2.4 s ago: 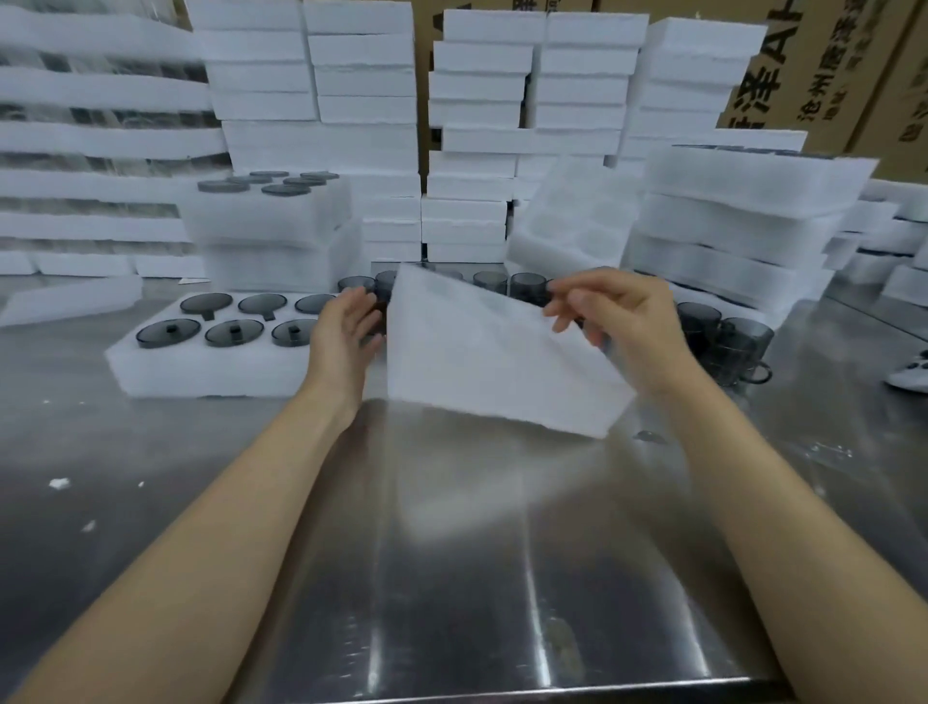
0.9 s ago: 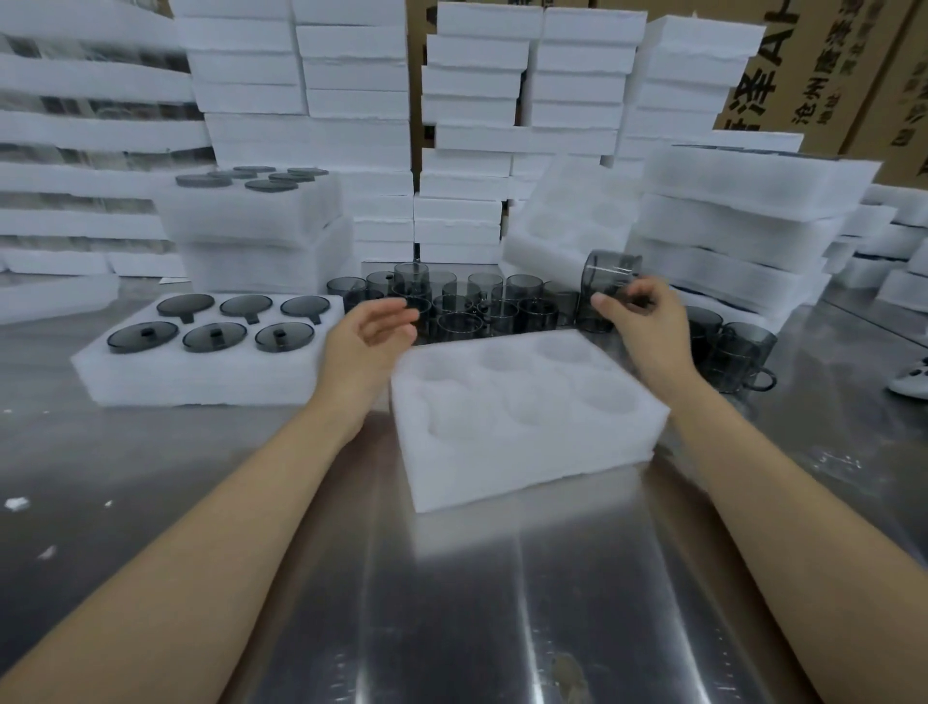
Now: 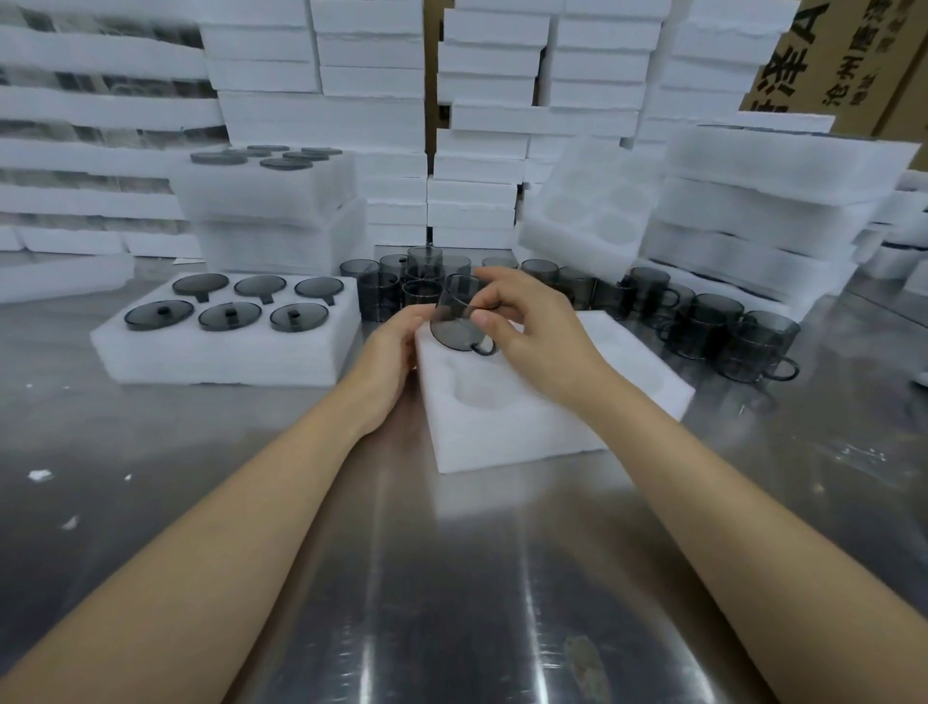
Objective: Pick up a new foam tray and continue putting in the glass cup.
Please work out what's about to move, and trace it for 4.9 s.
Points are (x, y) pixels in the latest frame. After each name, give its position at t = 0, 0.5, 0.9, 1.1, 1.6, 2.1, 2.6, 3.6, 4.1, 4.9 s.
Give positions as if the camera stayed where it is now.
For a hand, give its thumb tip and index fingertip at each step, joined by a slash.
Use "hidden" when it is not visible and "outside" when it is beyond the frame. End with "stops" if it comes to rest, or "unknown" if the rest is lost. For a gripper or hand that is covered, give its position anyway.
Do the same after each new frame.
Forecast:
white foam tray: (544, 392) (542, 392) (543, 392) (545, 394) (538, 396) (533, 404) (529, 402) (512, 389) (511, 391) (504, 416)
smoky glass cup: (461, 314) (461, 317) (460, 320) (459, 339) (433, 340) stops
smoky glass cup: (474, 308) (474, 308) (474, 308) (474, 308) (474, 308) (473, 306) (477, 266) (504, 311) (496, 327) (503, 339)
left hand: (426, 318)/(458, 315) (437, 299)/(465, 296) (446, 297)/(453, 326) (444, 318)/(454, 322) (451, 335)/(459, 310) (428, 358)/(458, 345) (448, 344)/(466, 332) (419, 327)/(436, 317) (421, 326)/(436, 317) (407, 350)/(434, 338)
right hand: (482, 315)/(472, 319) (485, 317)/(463, 321) (483, 326)/(465, 339) (476, 342)/(459, 352) (507, 301)/(492, 289) (498, 295)/(473, 293) (505, 297)/(486, 268) (525, 304)/(499, 283) (500, 334)/(498, 344) (618, 321)/(607, 309)

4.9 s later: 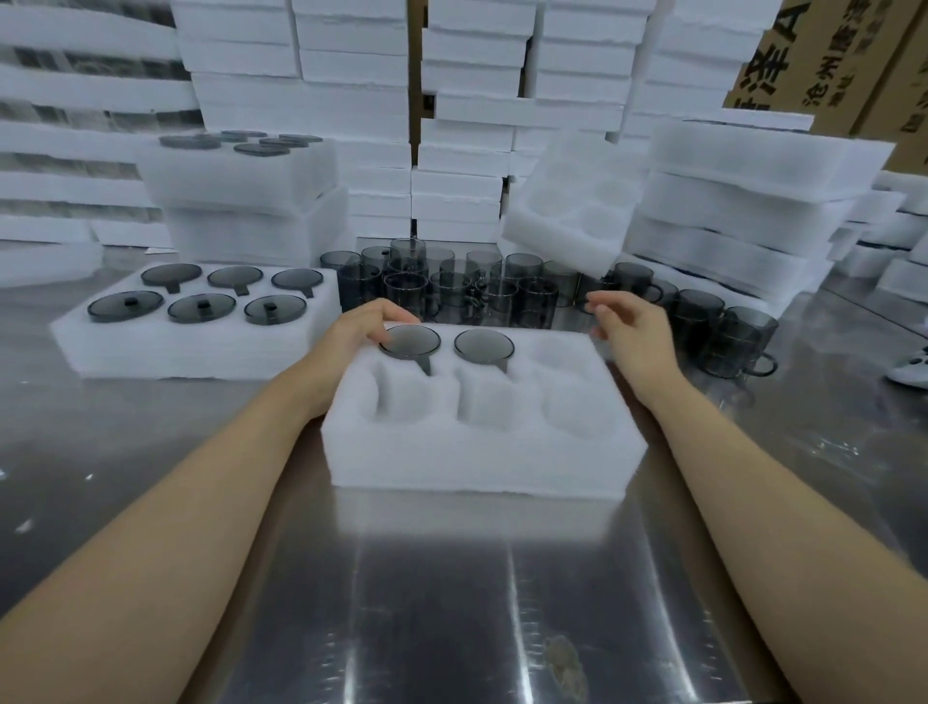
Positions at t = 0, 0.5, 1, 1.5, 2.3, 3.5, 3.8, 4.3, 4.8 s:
white foam tray: (486, 411) (485, 414) (491, 389) stops
smoky glass cup: (536, 303) (555, 299) (585, 279) (580, 269) (545, 302) (538, 319) stops
left hand: (387, 343)/(416, 331) (378, 342)/(418, 323) (384, 322)/(400, 307) stops
right hand: (601, 315)/(590, 303) (539, 324)/(552, 320) (596, 286)/(589, 285) (594, 231)/(597, 274) (513, 303)/(531, 298) (624, 308)/(633, 286) (640, 336)/(646, 304) (659, 322)/(633, 299) (646, 328)/(626, 310)

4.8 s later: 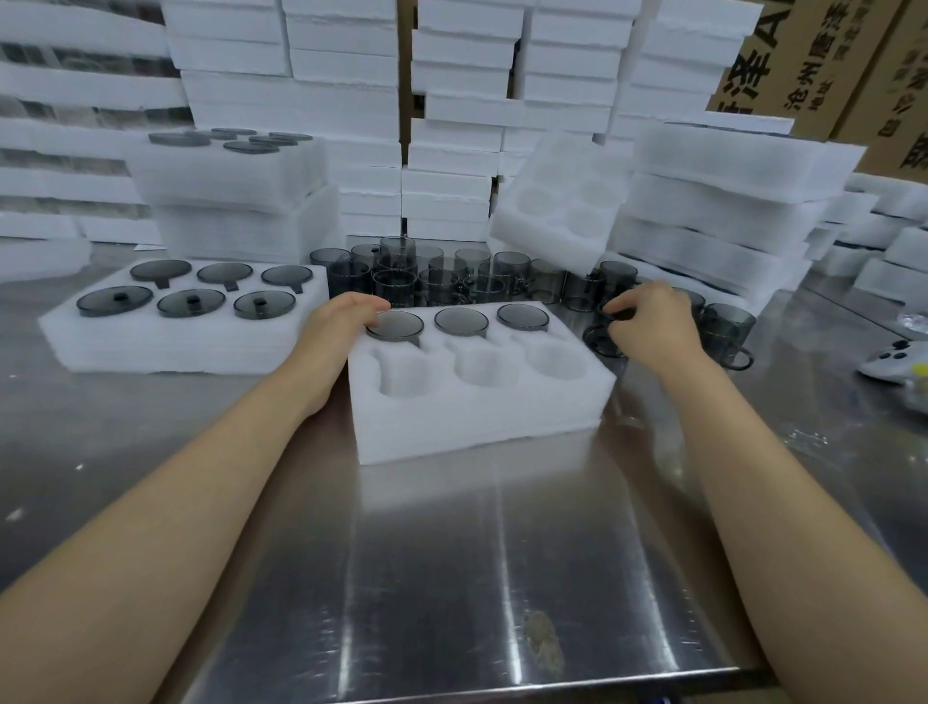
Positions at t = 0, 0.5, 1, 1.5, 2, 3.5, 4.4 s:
smoky glass cup: (612, 329) (605, 323) (570, 297) (565, 336) hidden (562, 348) (557, 346)
left hand: (373, 317)/(393, 304) (373, 317)/(393, 303) (378, 307)/(360, 260) (379, 306)/(379, 276) (386, 305)/(390, 288) stops
right hand: (629, 324)/(610, 307) (579, 305)/(607, 326) (547, 267)/(573, 298) (541, 335)/(557, 315) (505, 303)/(498, 265) (547, 333)/(546, 331) (601, 324)/(601, 295)

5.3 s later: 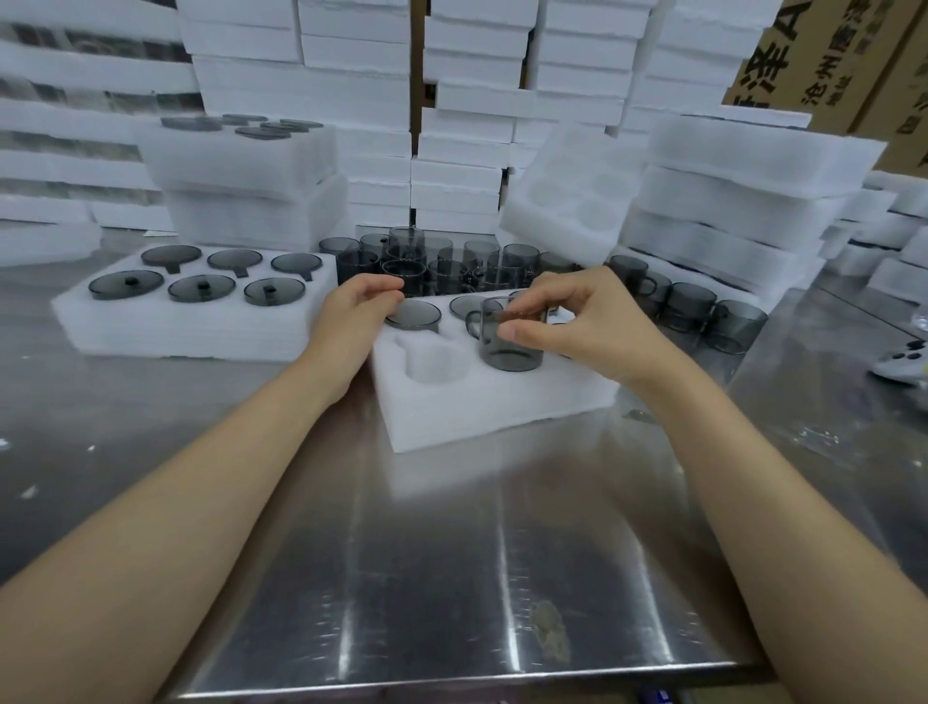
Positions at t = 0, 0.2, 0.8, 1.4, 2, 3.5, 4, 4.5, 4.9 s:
smoky glass cup: (734, 328) (734, 328) (734, 328) (734, 328) (742, 322) (626, 339) (565, 269) (433, 337) (434, 349)
right hand: (497, 330)/(500, 322) (500, 338)/(502, 330) (503, 342)/(494, 301) (497, 360)/(483, 328) (687, 332)/(712, 300) (612, 312)/(605, 306) (567, 227)/(560, 230) (407, 341)/(412, 280) (429, 342)/(403, 303)

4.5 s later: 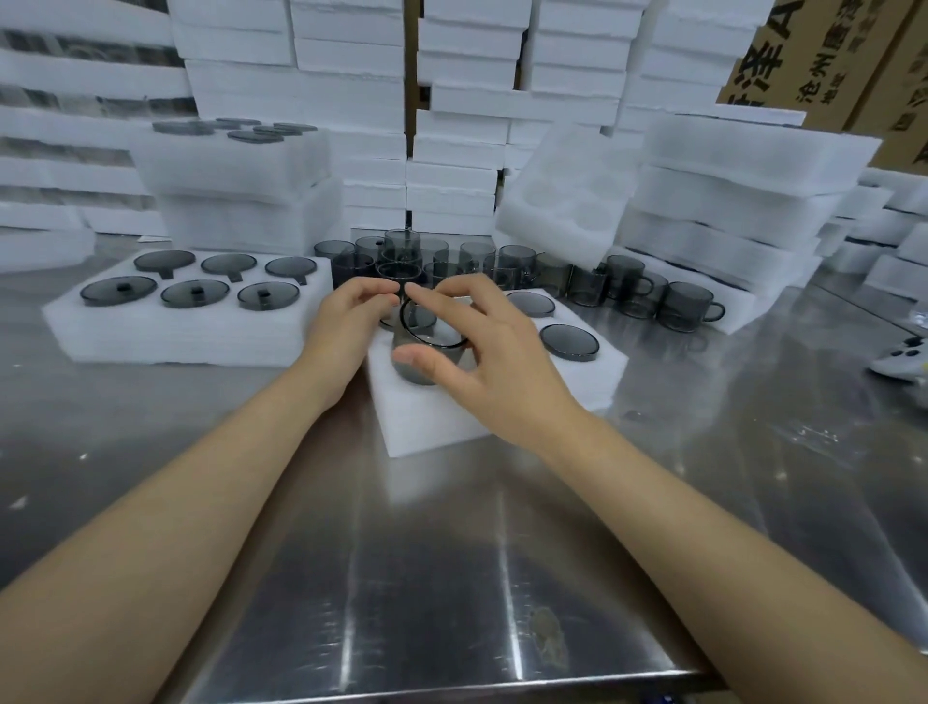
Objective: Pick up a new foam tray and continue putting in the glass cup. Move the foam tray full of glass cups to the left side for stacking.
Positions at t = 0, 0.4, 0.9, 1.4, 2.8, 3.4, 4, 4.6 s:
white foam tray: (490, 372) (492, 372) (493, 369) (489, 370) (395, 215) (147, 240) (191, 262) (178, 259)
smoky glass cup: (428, 340) (429, 352) (428, 365) (87, 221) stops
left hand: (389, 298)/(400, 288) (393, 297)/(400, 286) (392, 295)/(399, 284) (389, 305)/(363, 286) (286, 179)/(301, 188) outside/(11, 248) (71, 283)/(11, 266) (350, 330)/(382, 306)
right hand: (401, 345)/(406, 282) (424, 345)/(397, 306) (406, 396)/(393, 335) (554, 274)/(537, 279) (525, 247)/(545, 203) (296, 325)/(315, 259) (315, 356)/(280, 287) (559, 277)/(569, 222)

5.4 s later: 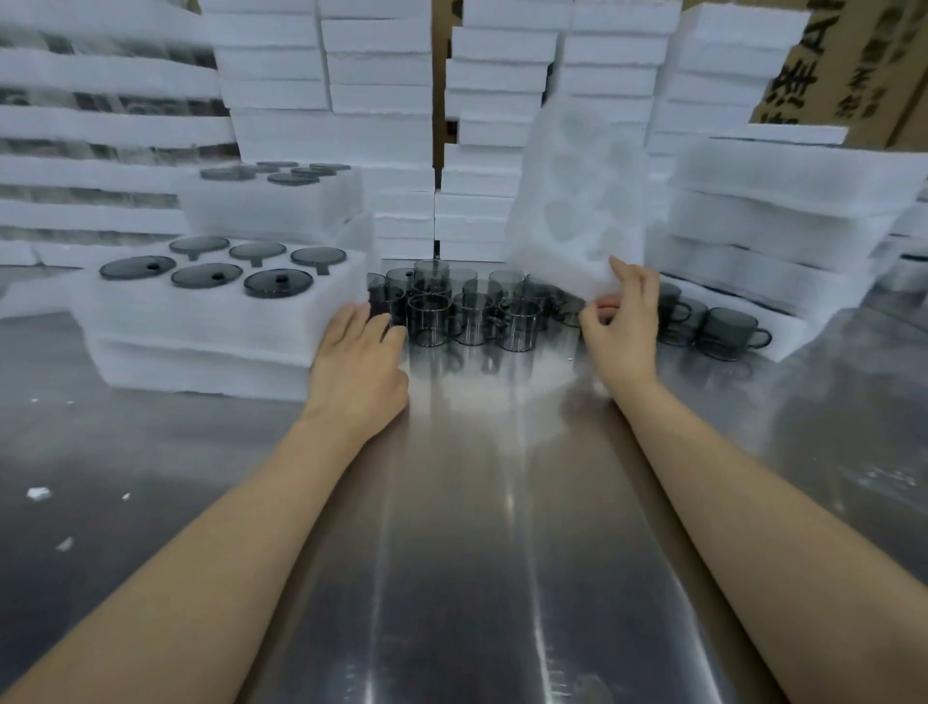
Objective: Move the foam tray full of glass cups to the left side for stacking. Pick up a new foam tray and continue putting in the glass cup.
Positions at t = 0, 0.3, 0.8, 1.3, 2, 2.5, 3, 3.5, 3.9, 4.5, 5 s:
white foam tray: (580, 200) (525, 254) (498, 380) (539, 407) (537, 407) (542, 399) stops
smoky glass cup: hidden hidden (611, 318) (611, 318) (620, 319) (540, 275) (529, 282) (523, 286) (487, 319) (465, 329) (459, 345)
left hand: (389, 362)/(396, 323) (399, 318)/(402, 303) (346, 298)/(392, 305) (410, 369)/(441, 328) (430, 363)/(452, 328) (433, 361)/(429, 321) (439, 356)/(442, 318) (443, 359)/(445, 319) (444, 358)/(446, 318) (441, 358)/(440, 304) (433, 349)/(450, 309)
right hand: (593, 305)/(606, 263) (602, 328)/(607, 313) (681, 356)/(655, 306) (629, 302)/(656, 288) (629, 340)/(633, 330) (544, 280)/(540, 288) (523, 299)/(515, 290) (515, 309)/(500, 301) (504, 320)/(499, 309) (479, 345)/(478, 307) (436, 374)/(448, 327)

